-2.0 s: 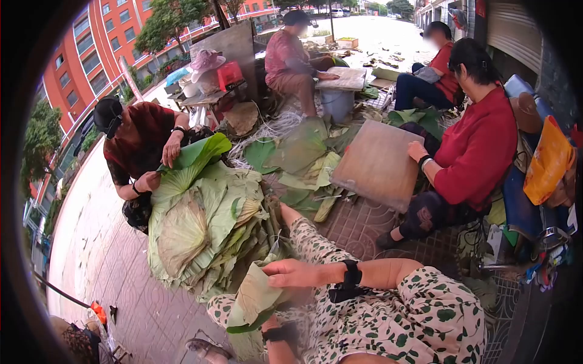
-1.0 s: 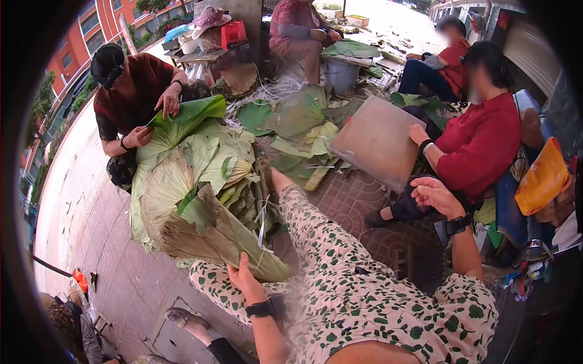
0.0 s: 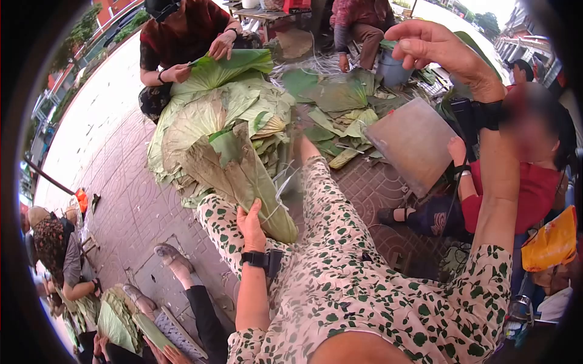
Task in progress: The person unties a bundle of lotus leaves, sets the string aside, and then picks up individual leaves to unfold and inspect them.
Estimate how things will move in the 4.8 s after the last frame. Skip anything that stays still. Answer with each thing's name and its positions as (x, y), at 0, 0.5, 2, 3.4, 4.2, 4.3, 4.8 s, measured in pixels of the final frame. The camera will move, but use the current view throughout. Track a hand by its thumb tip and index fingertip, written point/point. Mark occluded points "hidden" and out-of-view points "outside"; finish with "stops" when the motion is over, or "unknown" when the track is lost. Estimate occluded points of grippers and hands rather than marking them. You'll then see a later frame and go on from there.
bundle of lotus leaves: (244, 182) (229, 189) (241, 188) (242, 193) (245, 192) (246, 193) (239, 180)
white plastic string: (281, 193) (267, 186) (280, 194) (281, 191) (289, 174) (276, 173) (282, 197)
left hand: (256, 202)/(252, 196) (238, 204)/(241, 196) (251, 201)/(251, 196) stops
right hand: (404, 45)/(390, 38) (281, 184)/(278, 181) (294, 173)/(295, 173) (281, 197)/(287, 195) (294, 171)/(290, 172) (289, 176)/(285, 174) (278, 205)/(284, 210)

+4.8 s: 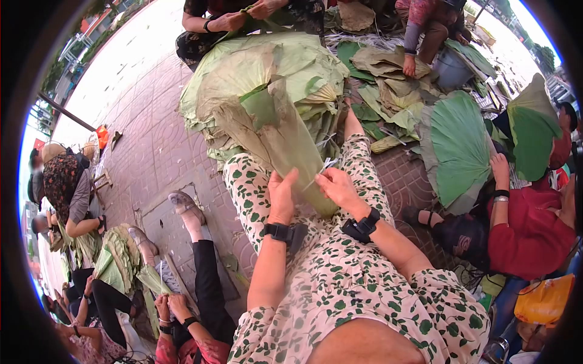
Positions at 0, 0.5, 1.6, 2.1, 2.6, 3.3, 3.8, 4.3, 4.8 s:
bundle of lotus leaves: (281, 141) (269, 147) (287, 149) (283, 155) (302, 139) (304, 147) (313, 150) (325, 144) (330, 141)
left hand: (292, 169)/(292, 162) (292, 168)/(290, 163) (281, 168)/(284, 161) (273, 170)/(283, 158) (280, 165)/(291, 154) (278, 164)/(290, 157) (291, 165)/(291, 160) (311, 176)/(294, 159) (310, 181)/(281, 167)
right hand: (317, 177)/(321, 183) (307, 189)/(309, 191) (416, 195)/(419, 190) (326, 189)/(323, 175) (346, 170)/(342, 162) (345, 180)/(354, 151) (364, 160)/(363, 151) (354, 166)/(355, 155) (353, 170)/(353, 156)

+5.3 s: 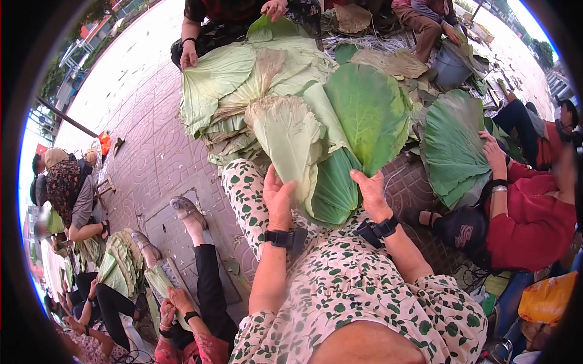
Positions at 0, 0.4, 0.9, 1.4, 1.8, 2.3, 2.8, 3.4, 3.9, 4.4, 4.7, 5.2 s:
bundle of lotus leaves: (328, 144) (310, 143) (289, 150) (282, 161) (278, 156) (278, 160) (277, 173) (278, 174) (278, 163) (281, 167) stops
left hand: (292, 182)/(277, 163) (273, 202)/(251, 180) (286, 209)/(257, 187) (234, 222)/(221, 215) (196, 232)/(176, 228) (286, 211)/(276, 192) (280, 210)/(273, 194) (272, 208)/(260, 191) (258, 199)/(244, 185) (264, 208)/(251, 190) (262, 182)/(247, 171) (254, 179)/(249, 176)
right hand: (353, 172)/(353, 157) (343, 176)/(341, 161) (315, 189)/(309, 174) (317, 188)/(313, 175) (315, 189)/(311, 173) (320, 191)/(316, 181) (332, 199)/(335, 196) (312, 196)/(308, 181) (307, 199)/(302, 187) stops

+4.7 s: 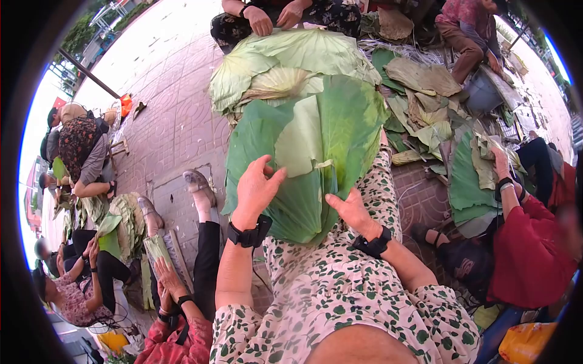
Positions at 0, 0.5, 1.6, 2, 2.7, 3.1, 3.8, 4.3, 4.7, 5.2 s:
bundle of lotus leaves: (305, 159) (308, 160) (306, 160) (306, 159) (318, 151) (315, 154) (333, 151) (391, 102) (442, 107) (540, 128)
left hand: (283, 172)/(270, 157) (276, 167)/(271, 163) (297, 205)/(291, 189) (312, 242)/(306, 208) (326, 241)/(316, 198) (324, 233)/(320, 194) (291, 206)/(278, 188) (298, 209)/(297, 194) (293, 211)/(293, 197) (287, 211)/(289, 200)
right hand: (329, 196)/(325, 184) (330, 196)/(326, 185) (328, 199)/(323, 186) (327, 196)/(323, 183) (336, 193)/(327, 181) (330, 203)/(319, 192) (373, 189)/(365, 166) (431, 156)/(425, 151) (497, 153)/(491, 144) (574, 173)/(570, 157)

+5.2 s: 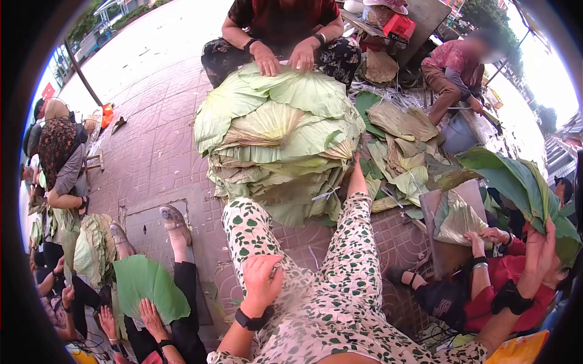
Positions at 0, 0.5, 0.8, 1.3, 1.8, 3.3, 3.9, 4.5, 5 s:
bundle of lotus leaves: (521, 189) (428, 44) (282, 108) (274, 114) stops
right hand: (550, 221)/(547, 207) (381, 98)/(379, 81) (294, 148)/(286, 135) (297, 151)/(291, 131) outside unknown

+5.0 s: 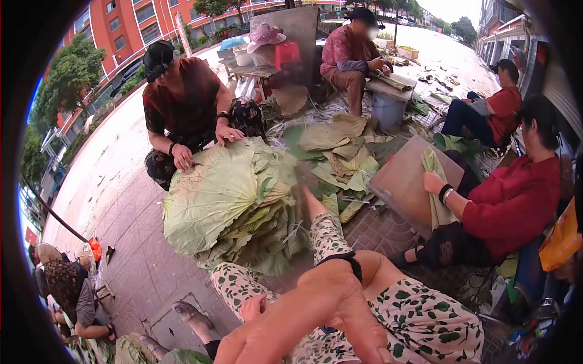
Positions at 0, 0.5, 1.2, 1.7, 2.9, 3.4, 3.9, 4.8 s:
right hand: (396, 363)/outside (247, 342)/(211, 337) unknown

